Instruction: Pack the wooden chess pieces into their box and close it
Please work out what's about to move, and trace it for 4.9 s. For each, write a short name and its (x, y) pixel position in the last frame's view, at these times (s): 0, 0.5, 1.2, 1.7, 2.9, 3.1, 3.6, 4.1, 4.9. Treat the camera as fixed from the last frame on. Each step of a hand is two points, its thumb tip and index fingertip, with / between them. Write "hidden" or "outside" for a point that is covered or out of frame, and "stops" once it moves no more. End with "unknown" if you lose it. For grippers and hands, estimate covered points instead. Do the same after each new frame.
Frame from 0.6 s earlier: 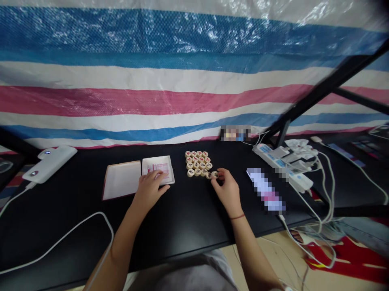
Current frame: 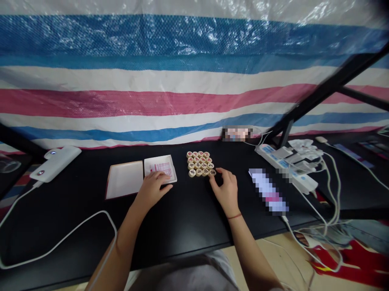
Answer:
white box tray: (160, 170) (160, 170) (160, 170) (160, 170) (160, 170) (160, 170) (160, 170) (160, 170) (167, 165)
folded red and white chessboard sheet: (162, 170) (159, 171) (203, 193) (204, 189) (207, 188) stops
left hand: (168, 182)/(168, 180) (160, 187)/(156, 171) (151, 185)/(152, 177) (151, 187)/(152, 185) (167, 189)/(166, 193) (167, 188)/(166, 193) (167, 188)/(166, 193) (167, 188)/(166, 193) (160, 182)/(161, 182)
right hand: (213, 176)/(214, 171) (160, 166)/(160, 163) (208, 187)/(207, 181) (201, 192)/(199, 187) (170, 189)/(172, 192) (170, 189)/(172, 192) (170, 189)/(173, 193) (170, 189)/(173, 192) (205, 198)/(201, 191)

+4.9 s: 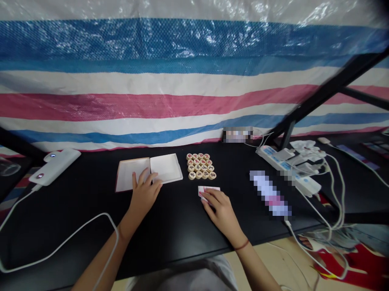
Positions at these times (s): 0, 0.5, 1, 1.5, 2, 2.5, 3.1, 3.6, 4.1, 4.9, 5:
white box tray: (166, 168) (171, 184) (174, 187) stops
folded red and white chessboard sheet: (208, 194) (190, 188) (172, 187) (171, 188) (171, 188) (173, 190) stops
round wooden chess piece: (190, 156) (190, 156) (190, 156) (190, 156) (190, 156) (177, 163) (160, 173) hidden hidden (162, 175) hidden
left hand: (160, 184)/(161, 185) (171, 198)/(172, 195) (159, 184)/(162, 181) (158, 182)/(158, 184) (158, 182)/(158, 182) (158, 183)/(160, 182) (154, 178)/(154, 167) (156, 179)/(159, 170) (163, 176)/(161, 172) (162, 177)/(161, 169) (163, 177)/(163, 169)
right hand: (205, 201)/(201, 194) (191, 189)/(184, 185) (167, 194)/(167, 188) (172, 188)/(171, 188) (175, 181)/(173, 178) (186, 157)/(186, 155) (161, 174)/(157, 169) (161, 179)/(158, 176) (169, 177)/(163, 173) (185, 158)/(182, 154) (190, 154)/(190, 152)

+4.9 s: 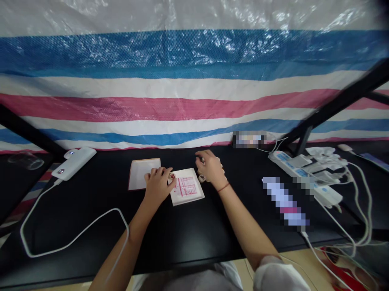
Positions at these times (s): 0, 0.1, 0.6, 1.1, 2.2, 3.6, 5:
round wooden chess piece: (204, 159) (204, 159) (203, 158) (183, 174) (187, 177) hidden hidden
round wooden chess piece: (212, 160) (212, 160) (212, 160) (212, 160) (212, 160) (210, 158) (196, 175)
left hand: (172, 178)/(171, 170) (173, 178)/(173, 170) (171, 179)/(174, 174) (179, 180)/(177, 168) (180, 184)/(179, 175) (178, 180)/(179, 177) (183, 182)/(185, 178)
right hand: (196, 160)/(193, 156) (200, 156)/(200, 154) (203, 160)/(202, 157) (182, 176)/(180, 167) (189, 178)/(185, 173) (207, 159)/(207, 158) (195, 178)/(191, 172)

